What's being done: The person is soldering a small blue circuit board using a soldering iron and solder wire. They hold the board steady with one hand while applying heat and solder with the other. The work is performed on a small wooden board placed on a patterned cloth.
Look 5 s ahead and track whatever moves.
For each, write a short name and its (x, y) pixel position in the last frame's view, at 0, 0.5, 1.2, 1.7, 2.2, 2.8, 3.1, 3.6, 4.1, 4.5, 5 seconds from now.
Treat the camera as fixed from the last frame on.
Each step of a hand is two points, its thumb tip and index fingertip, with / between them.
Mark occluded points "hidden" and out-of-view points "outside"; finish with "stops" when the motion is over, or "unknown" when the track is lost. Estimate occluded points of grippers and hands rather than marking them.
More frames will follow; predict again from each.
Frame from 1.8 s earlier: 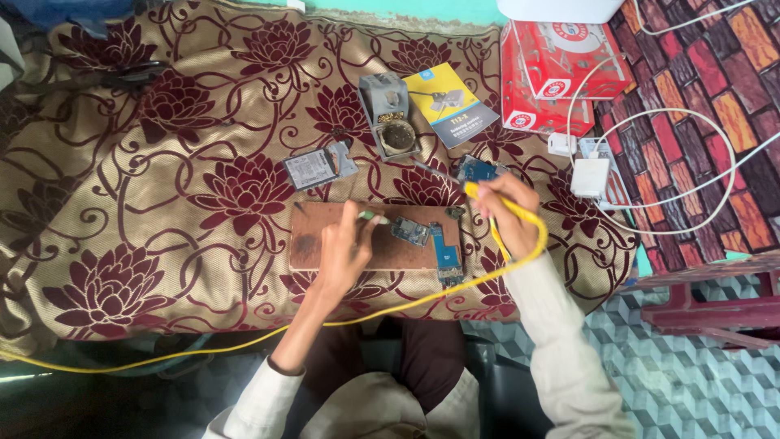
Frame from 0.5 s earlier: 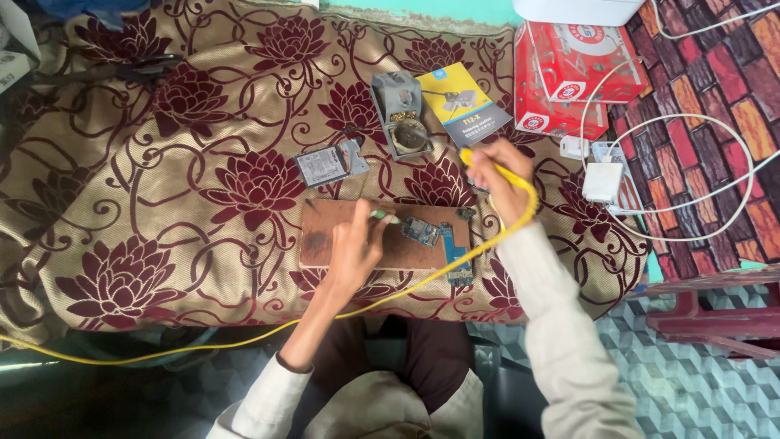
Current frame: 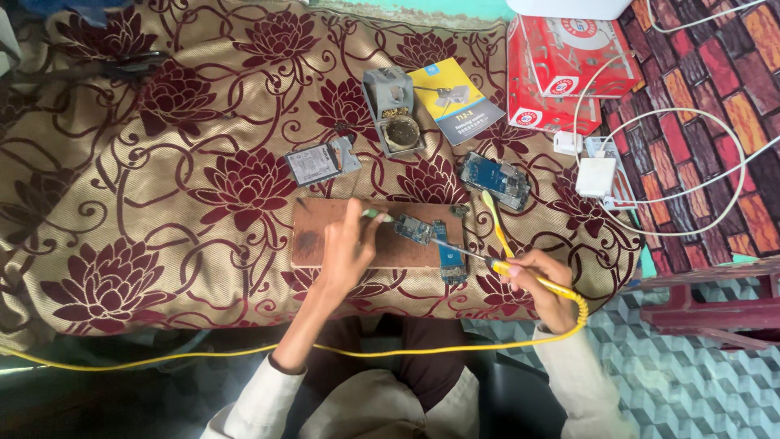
yellow soldering iron: (501, 267) (493, 270) (476, 258) (464, 237) (479, 238) (477, 239) (480, 240) (490, 255) stops
right hand: (514, 270)/(509, 268) (506, 273)/(501, 269) (482, 261)/(488, 263) (467, 236)/(479, 239) (490, 237)/(498, 246) (486, 239)/(495, 248) (490, 239)/(498, 247) (502, 255)/(501, 261) stops

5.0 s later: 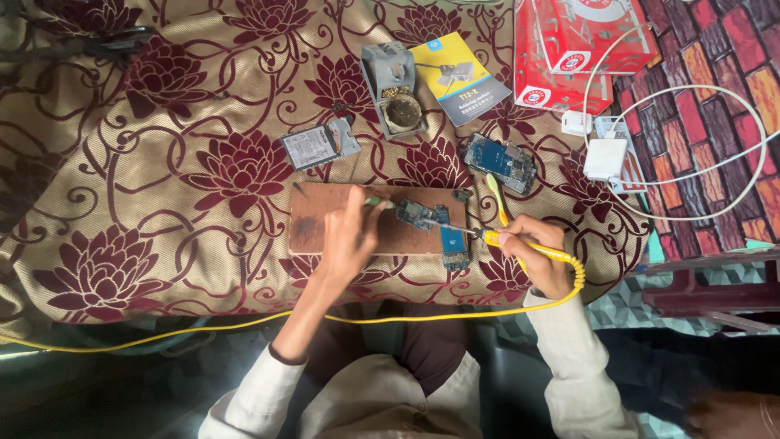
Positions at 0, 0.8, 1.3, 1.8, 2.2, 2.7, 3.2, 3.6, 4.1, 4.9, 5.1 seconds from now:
yellow soldering iron: (492, 238) (496, 237) (484, 239) (466, 220) (487, 229) (494, 247) (489, 236) (492, 257) (490, 269) (480, 278) (481, 276)
right hand: (507, 240)/(506, 246) (511, 239)/(508, 242) (492, 240)/(496, 244) (471, 217)/(484, 221) (500, 227)/(501, 235) (507, 247)/(506, 254) (499, 239)/(504, 243) (501, 263)/(504, 260) (501, 276)/(505, 271) (480, 289)/(484, 291) (488, 283)/(494, 281)

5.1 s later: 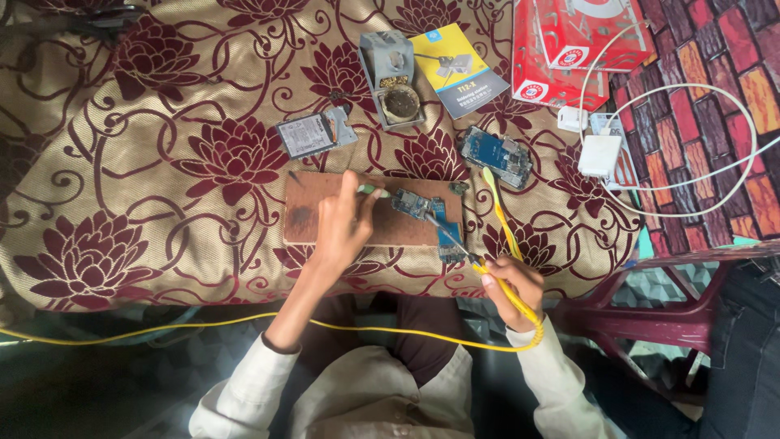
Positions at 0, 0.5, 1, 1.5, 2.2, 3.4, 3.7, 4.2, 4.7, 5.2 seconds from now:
yellow soldering iron: (480, 268) (456, 272) (469, 271) (475, 270) (472, 270) (470, 271) (472, 271) stops
left hand: (372, 195)/(361, 186) (374, 193)/(362, 185) (367, 189)/(356, 177) (367, 190)/(355, 180) (367, 190)/(354, 181) (383, 200)/(370, 186) stops
right hand: (486, 275)/(493, 273) (465, 280)/(467, 276) (474, 278)/(481, 275) (482, 279)/(488, 275) (480, 278)/(484, 274) (479, 280)/(486, 279) (479, 280)/(487, 279) (480, 279)/(486, 278) (483, 276)/(487, 276) (486, 276)/(491, 276)

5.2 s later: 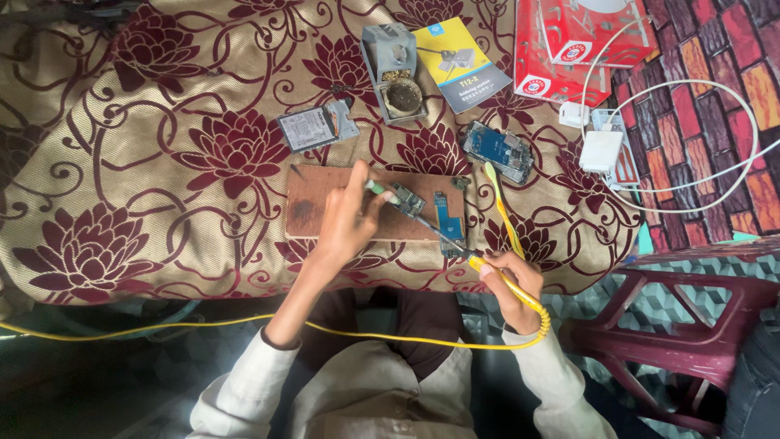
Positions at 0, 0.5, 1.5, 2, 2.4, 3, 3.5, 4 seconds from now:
right hand: (486, 271)/(490, 271) (480, 273)/(486, 271) (473, 274)/(480, 272) (475, 274)/(481, 271) (478, 267)/(484, 264) (466, 265)/(473, 262) stops

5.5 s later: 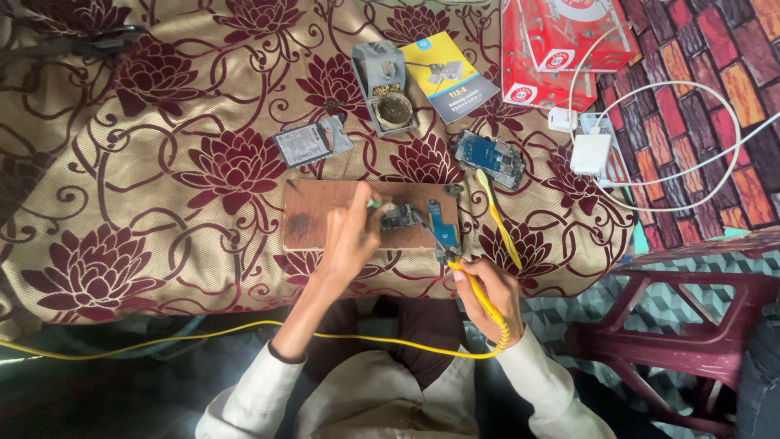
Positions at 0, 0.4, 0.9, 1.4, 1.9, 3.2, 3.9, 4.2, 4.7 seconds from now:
yellow soldering iron: (455, 265) (452, 262) (448, 264) (451, 265) (446, 267) (455, 272) (439, 280) stops
right hand: (459, 272)/(466, 270) (455, 269)/(461, 267) (449, 272)/(457, 268) (452, 272)/(461, 272) (446, 283)/(448, 272) (458, 280)/(465, 277) (439, 292)/(443, 280) stops

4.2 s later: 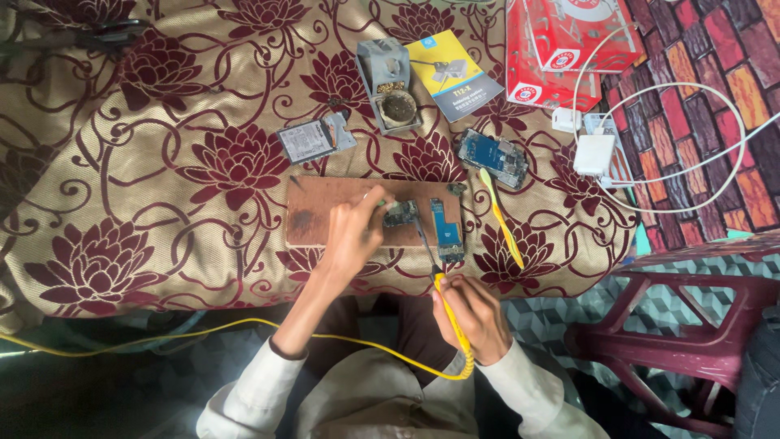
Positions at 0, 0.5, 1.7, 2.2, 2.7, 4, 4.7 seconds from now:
yellow soldering iron: (440, 280) (441, 276) (441, 279) (442, 278) (441, 278) (461, 267) (464, 262)
small dark circuit board: (401, 213) (401, 214) (400, 214) (401, 214) (402, 213) (418, 227) (414, 225)
right hand: (438, 294)/(441, 281) (441, 289)/(444, 277) (439, 291)/(443, 283) (440, 290)/(444, 286) (440, 291)/(443, 285) (467, 275)/(471, 273) (471, 271)/(472, 269)

